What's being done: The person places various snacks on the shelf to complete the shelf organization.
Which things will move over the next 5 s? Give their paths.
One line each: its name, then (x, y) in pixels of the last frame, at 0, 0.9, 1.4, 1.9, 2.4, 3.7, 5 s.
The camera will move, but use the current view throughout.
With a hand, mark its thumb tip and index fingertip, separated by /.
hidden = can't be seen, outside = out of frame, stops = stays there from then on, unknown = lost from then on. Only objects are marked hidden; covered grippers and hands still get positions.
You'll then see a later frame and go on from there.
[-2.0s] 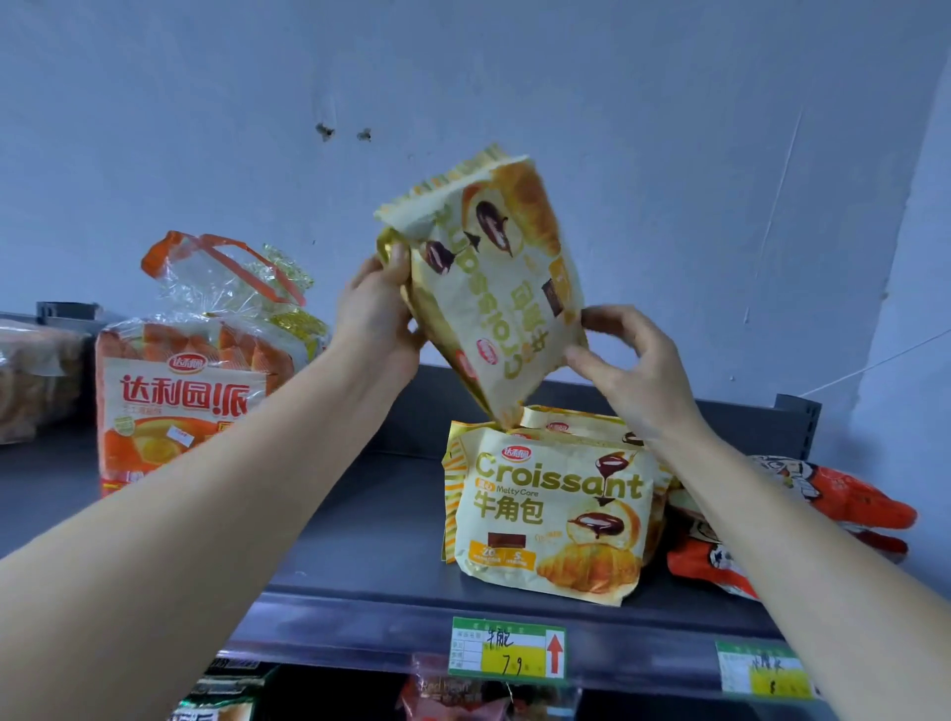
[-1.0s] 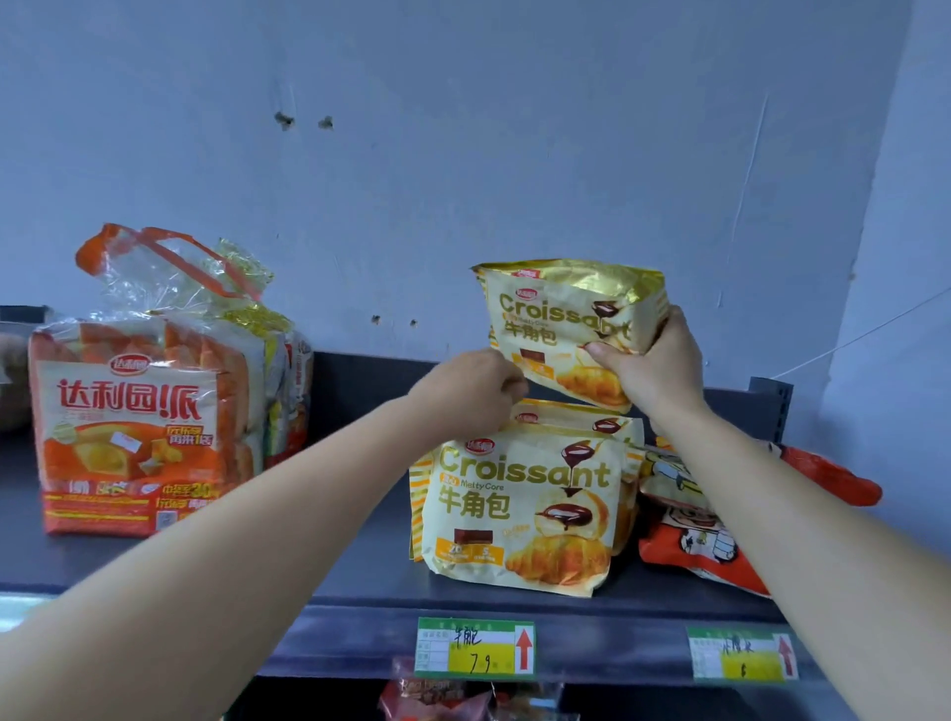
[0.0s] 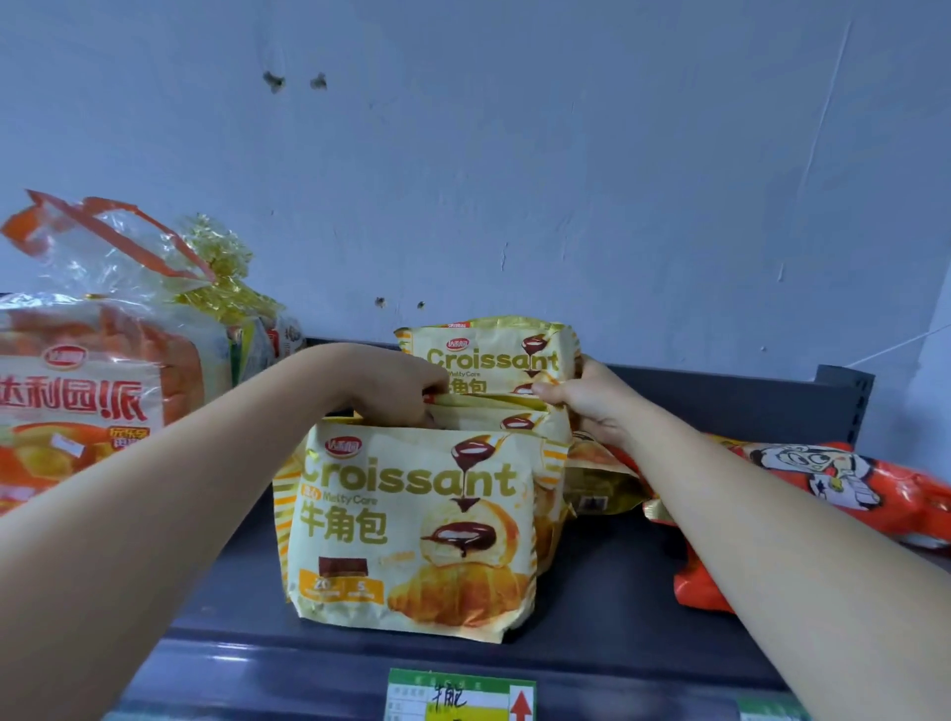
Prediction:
yellow croissant bag: (490, 367) (491, 384) (491, 384) (491, 384) (491, 384) (491, 384) (445, 387)
yellow croissant bag: (498, 421) (505, 437) (509, 438) (505, 435) (501, 434) (476, 404) (465, 405)
yellow croissant bag: (602, 483) (605, 481) (602, 486) (594, 468) (499, 373) (468, 366) (468, 366)
left hand: (442, 423)/(446, 405) (464, 436)/(447, 402) (463, 439)/(446, 404) (456, 440)/(442, 406) (457, 441)/(451, 408) (437, 421)/(424, 387) (406, 309)/(391, 328)
right hand: (522, 393)/(536, 366) (527, 449)/(530, 446) (549, 445)/(556, 452) (549, 407)/(551, 412) (505, 374)/(509, 364) (513, 414)/(504, 367) (549, 352)/(547, 376)

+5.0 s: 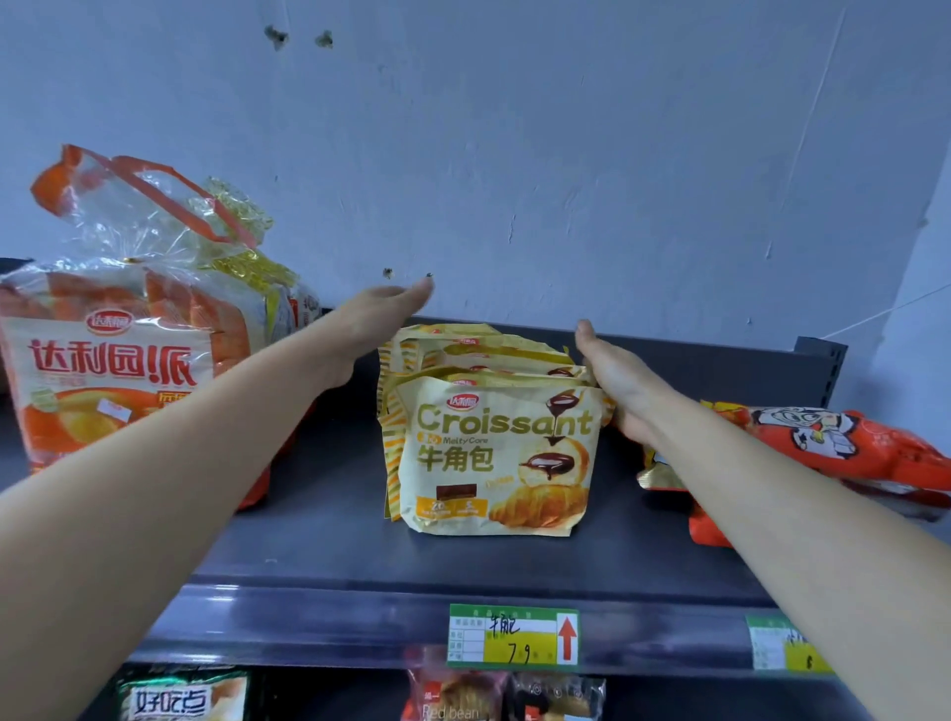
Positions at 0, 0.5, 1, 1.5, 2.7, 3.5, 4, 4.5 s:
yellow croissant bag: (498, 455) (498, 455) (498, 455) (508, 446) (473, 454) stops
red snack bag with cartoon boy: (832, 443) (832, 443) (832, 443) (832, 443) (891, 449) (832, 370) (897, 350) (907, 383)
red and gold snack bag with cartoon bee: (669, 468) (669, 468) (669, 468) (669, 468) (703, 459) (768, 455) (865, 435) (708, 328)
red and white cartoon snack bag: hidden hidden hidden hidden (940, 487) (940, 487) (915, 423) hidden
left hand: (445, 278)/(418, 298) (448, 334)/(409, 324) (461, 339)/(448, 336) (485, 432)/(518, 355) (714, 421)/(662, 427) (703, 365)/(682, 374) (739, 358)/(742, 364) (768, 387)/(620, 346)
right hand: (572, 322)/(564, 345) (524, 350)/(522, 336) (531, 350)/(526, 334) (557, 447)/(509, 357) (815, 425)/(826, 437) (844, 409)/(853, 432) (804, 407)/(810, 412) (818, 377)/(803, 387)

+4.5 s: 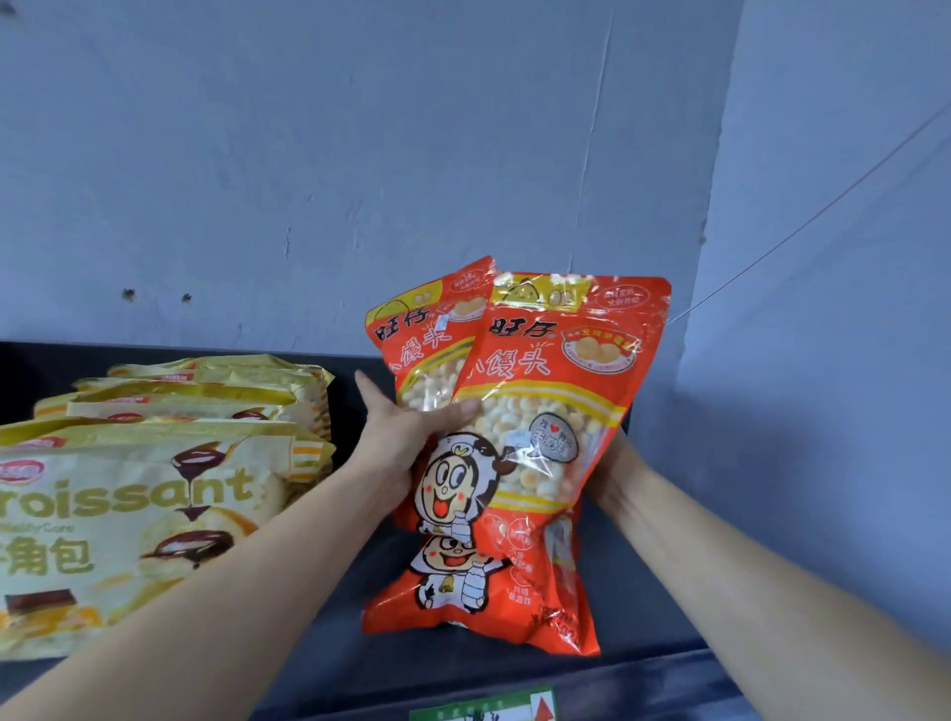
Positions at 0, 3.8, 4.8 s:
red snack bag with cartoon boy: (538, 409) (492, 356) (465, 297)
red and gold snack bag with cartoon bee: (428, 349) hidden (449, 446)
red snack bag with cartoon boy: (487, 587) (553, 469) (535, 439)
red and white cartoon snack bag: hidden (570, 324) (484, 282)
left hand: (485, 412)/(377, 372) (489, 398)/(477, 391) (475, 353)/(443, 312)
right hand: (567, 395)/(545, 407) (591, 348)/(546, 379) (498, 315)/(525, 298)

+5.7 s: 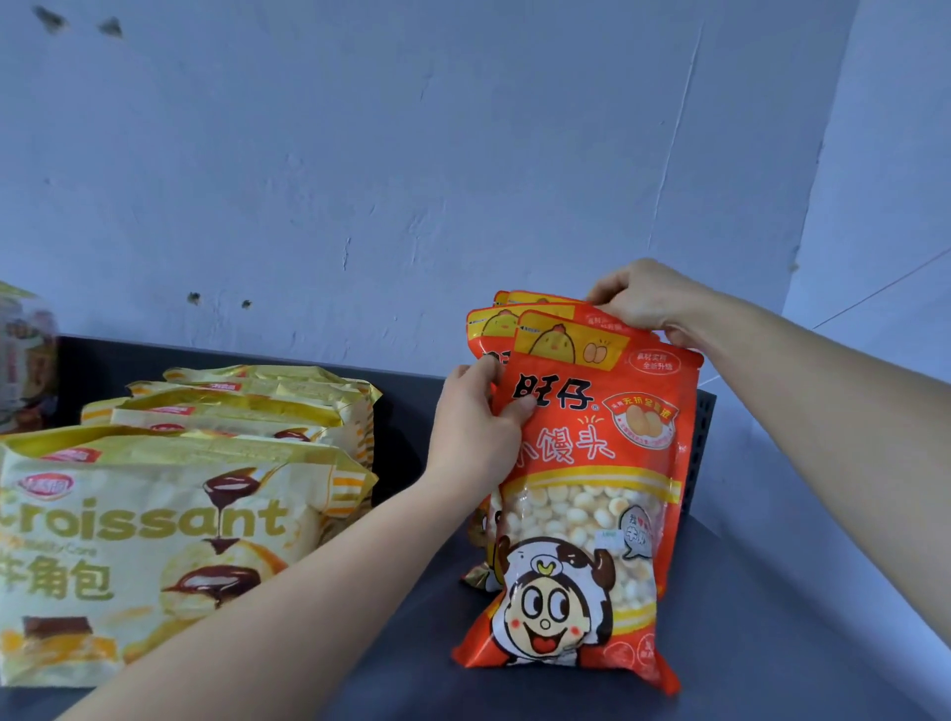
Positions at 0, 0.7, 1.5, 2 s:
red snack bag with cartoon boy: (550, 315) (538, 304) (534, 303) (531, 307)
red and gold snack bag with cartoon bee: (484, 513) (469, 529) (468, 348) (458, 358)
red snack bag with cartoon boy: (580, 498) (558, 467) (551, 465) (547, 466)
red and white cartoon snack bag: (572, 302) (641, 445) (590, 304) (613, 312)
left hand: (531, 383)/(522, 369) (486, 369)/(467, 372) (562, 547)/(506, 381) (545, 593)/(451, 410)
right hand: (583, 315)/(577, 308) (583, 333)/(573, 299) (581, 367)/(603, 335) (593, 390)/(638, 309)

